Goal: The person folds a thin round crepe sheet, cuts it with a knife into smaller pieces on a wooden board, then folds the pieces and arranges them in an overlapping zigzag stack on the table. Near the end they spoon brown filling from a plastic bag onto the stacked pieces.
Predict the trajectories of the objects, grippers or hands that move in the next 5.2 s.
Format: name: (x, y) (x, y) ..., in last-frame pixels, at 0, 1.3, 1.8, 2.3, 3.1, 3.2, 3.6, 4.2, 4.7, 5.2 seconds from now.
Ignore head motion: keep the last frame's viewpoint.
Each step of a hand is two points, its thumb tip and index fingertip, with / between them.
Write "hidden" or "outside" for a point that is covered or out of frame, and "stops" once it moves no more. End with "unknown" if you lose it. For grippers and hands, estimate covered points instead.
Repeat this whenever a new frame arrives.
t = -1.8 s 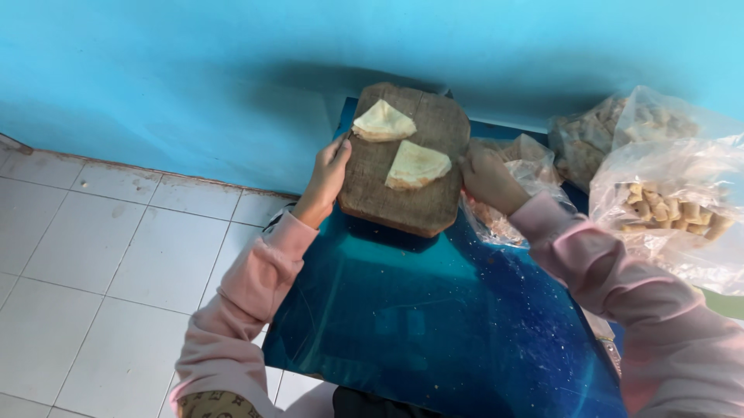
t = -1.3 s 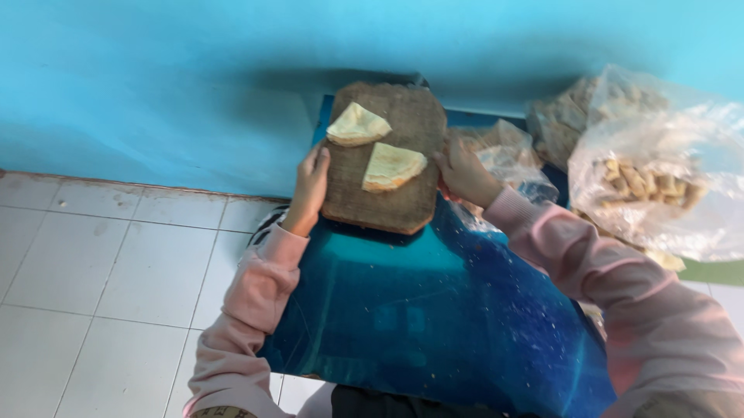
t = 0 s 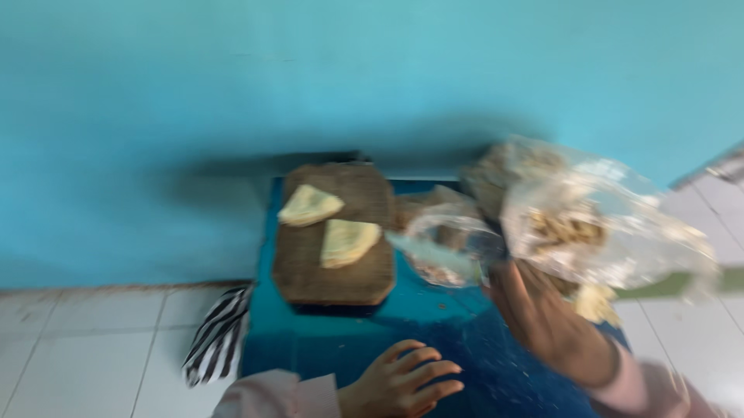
kitchen knife: (448, 258) (350, 192) stops
thin bunch of crepe wedges: (348, 242) (336, 242) (351, 238) (372, 196) (494, 369) (488, 373) (490, 383) (483, 380) (484, 376) (482, 371)
left hand: (436, 398)/(458, 384) (451, 403)/(470, 383) (449, 402)/(466, 385) (438, 375)/(451, 347) (450, 351)/(472, 360) (446, 351)/(461, 366) (443, 346)/(466, 358) (446, 356)/(463, 365) (449, 382)/(473, 363) (450, 380)/(471, 361)
right hand: (495, 297)/(514, 267) (355, 258)/(345, 243) (359, 233)/(359, 232) (393, 182)/(385, 183) (519, 365)/(501, 357) (513, 375)/(498, 364) outside/(498, 395) (473, 408)/(470, 389) (473, 388)/(472, 370) (465, 392)/(465, 375)

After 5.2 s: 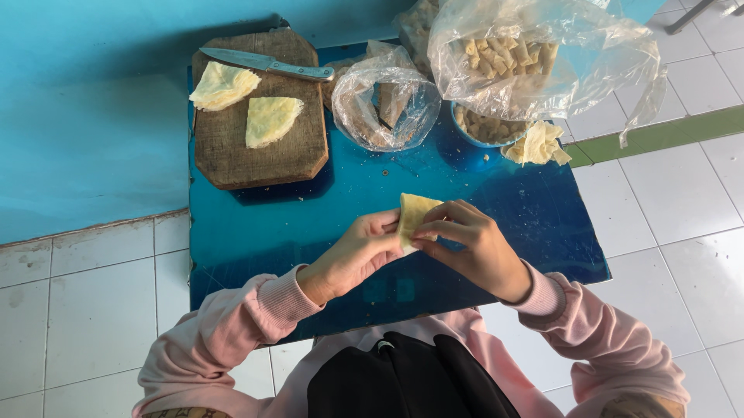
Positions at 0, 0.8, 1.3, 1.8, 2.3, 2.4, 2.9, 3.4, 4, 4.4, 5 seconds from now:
thin bunch of crepe wedges: (415, 218) (409, 226) (414, 228) (451, 275) (458, 290) (458, 292) (455, 291) (446, 268) (402, 198) (405, 202) (395, 212)
single crepe wedge: hidden hidden (436, 188) (398, 157) (392, 175) (392, 176) (392, 183) (397, 186) (392, 173) stops
left hand: (404, 242)/(425, 223) (403, 229)/(419, 217) (405, 227)/(421, 219) (436, 278)/(452, 270) (441, 291)/(459, 285) (441, 292)/(459, 286) (439, 290)/(457, 285) (425, 269)/(445, 261) (371, 199)/(400, 193) (365, 188)/(395, 173) (357, 188)/(409, 190)
right hand: (419, 250)/(417, 235) (420, 223)/(417, 215) (448, 181)/(444, 179) (408, 174)/(406, 162) (399, 198)/(392, 186) (397, 200)/(392, 188) (403, 201)/(400, 183) (427, 197)/(424, 190) (425, 189)/(420, 171) (428, 208)/(423, 195) (416, 207)/(416, 176)

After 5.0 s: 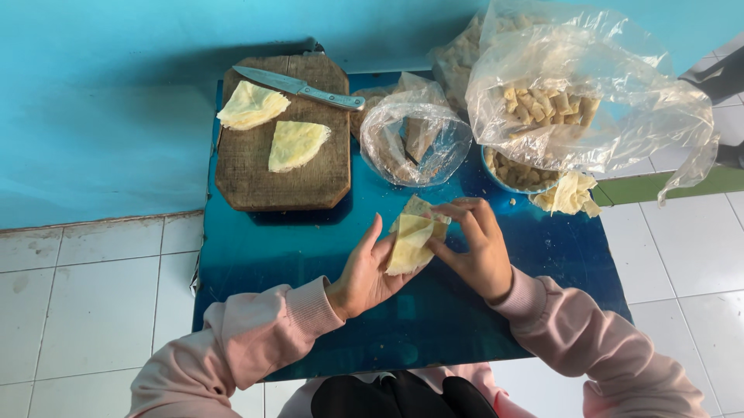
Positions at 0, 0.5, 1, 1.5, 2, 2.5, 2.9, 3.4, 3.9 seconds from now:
thin bunch of crepe wedges: (410, 245) (411, 251) (452, 328) (452, 322) (451, 324) (451, 325) (451, 326) (448, 308) (410, 240)
single crepe wedge: hidden (409, 279) (420, 250) (414, 234) (414, 229) stops
left hand: (374, 216)/(427, 223) (403, 234)/(431, 232) (449, 314)/(473, 318) (450, 305)/(475, 311) (448, 307)/(473, 317) (449, 310)/(475, 319) (450, 312)/(474, 317) (436, 290)/(470, 299) (391, 221)/(427, 219)
right hand: (433, 242)/(437, 211) (434, 273)/(431, 268) (432, 252)/(424, 240) (419, 220)/(420, 209) (421, 214)/(423, 201) (421, 218)/(430, 190) (417, 261)/(412, 244) (419, 252)/(413, 242) (433, 252)/(433, 233)

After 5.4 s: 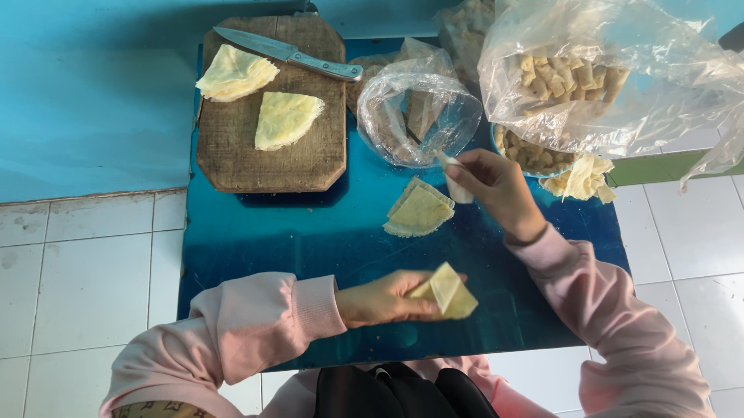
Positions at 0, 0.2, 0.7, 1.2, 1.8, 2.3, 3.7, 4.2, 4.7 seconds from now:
thin bunch of crepe wedges: (445, 294) (445, 305) (447, 305) (448, 304) (412, 229) (411, 230) (446, 298) (446, 303) (431, 266)
single crepe wedge: (457, 180) (415, 212) (416, 211) (417, 210) hidden hidden hidden hidden hidden
left hand: (440, 309)/(462, 280) (440, 324)/(468, 293) (442, 322)/(469, 294) (443, 311)/(470, 292) (387, 201)/(432, 205) (397, 222)/(425, 219) (441, 302)/(465, 289) (439, 305)/(462, 295) (410, 240)/(449, 242)
right hand: (451, 174)/(450, 170) (429, 205)/(429, 193) (428, 233)/(418, 221) (427, 236)/(418, 224) (452, 229)/(458, 219) (426, 250)/(415, 238) (432, 238)/(424, 224) (432, 255)/(420, 233) (446, 228)/(435, 209)

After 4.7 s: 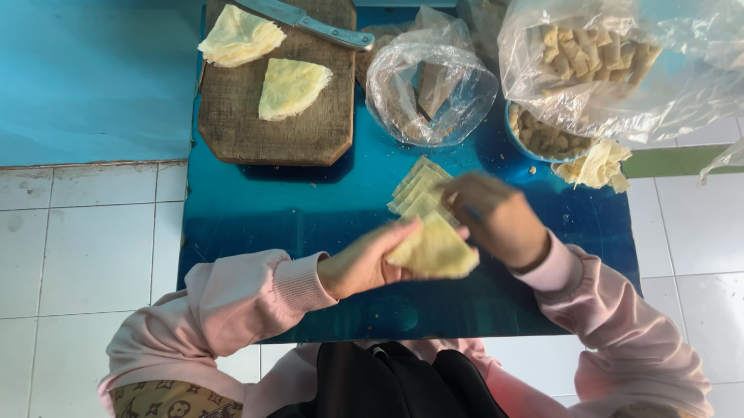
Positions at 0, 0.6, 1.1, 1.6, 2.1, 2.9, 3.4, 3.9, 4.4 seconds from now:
thin bunch of crepe wedges: (434, 248) (413, 220) (422, 215) (434, 240) (449, 305) (452, 238) (439, 201) (435, 193) (430, 190)
single crepe wedge: hidden hidden (427, 216) (458, 174) (423, 212) hidden hidden (427, 238) (427, 238)
left hand: (413, 221)/(454, 225) (392, 191)/(436, 195) (420, 230)/(439, 210) (428, 245)/(449, 229) (440, 312)/(476, 299) (436, 239)/(465, 232) (426, 174)/(465, 188) (436, 186)/(459, 187) (430, 186)/(444, 189)
right hand: (451, 210)/(441, 190) (433, 247)/(426, 233) (433, 213)/(431, 204) (468, 161)/(461, 162) (440, 206)/(437, 196) (435, 273)/(426, 241) (459, 243)/(460, 216) (453, 206)/(459, 185) (450, 206)/(452, 191)

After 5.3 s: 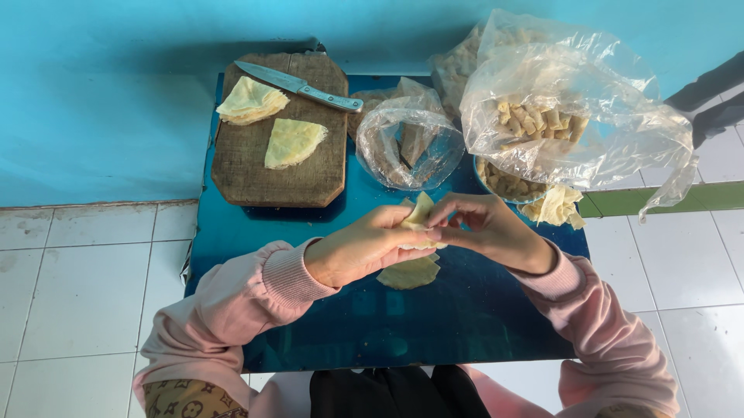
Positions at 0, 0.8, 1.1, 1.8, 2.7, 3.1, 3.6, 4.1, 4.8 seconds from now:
thin bunch of crepe wedges: (422, 225) (399, 246) (363, 248) (377, 231) (401, 255) (400, 258) (402, 257) (401, 257) (373, 236)
single crepe wedge: hidden (431, 204) (437, 224) (409, 266) (405, 290) (405, 290) (405, 290) (405, 290) hidden
single crepe wedge: hidden hidden hidden hidden hidden hidden (396, 257) (427, 223) (405, 282)
left hand: (427, 235)/(440, 228) (381, 265)/(407, 244) (351, 256)/(374, 238) (366, 223)/(389, 223) (381, 246)/(413, 252) (387, 275)/(413, 258) (390, 262)/(410, 262) (385, 269)/(408, 253) (357, 232)/(381, 227)
right hand: (437, 234)/(428, 228) (457, 192)/(444, 188) (444, 208)/(437, 207) (415, 299)/(403, 281) (405, 289)/(406, 268) (403, 277)/(403, 259) (404, 276)/(402, 255) (446, 210)/(439, 210) (423, 289)/(414, 275)

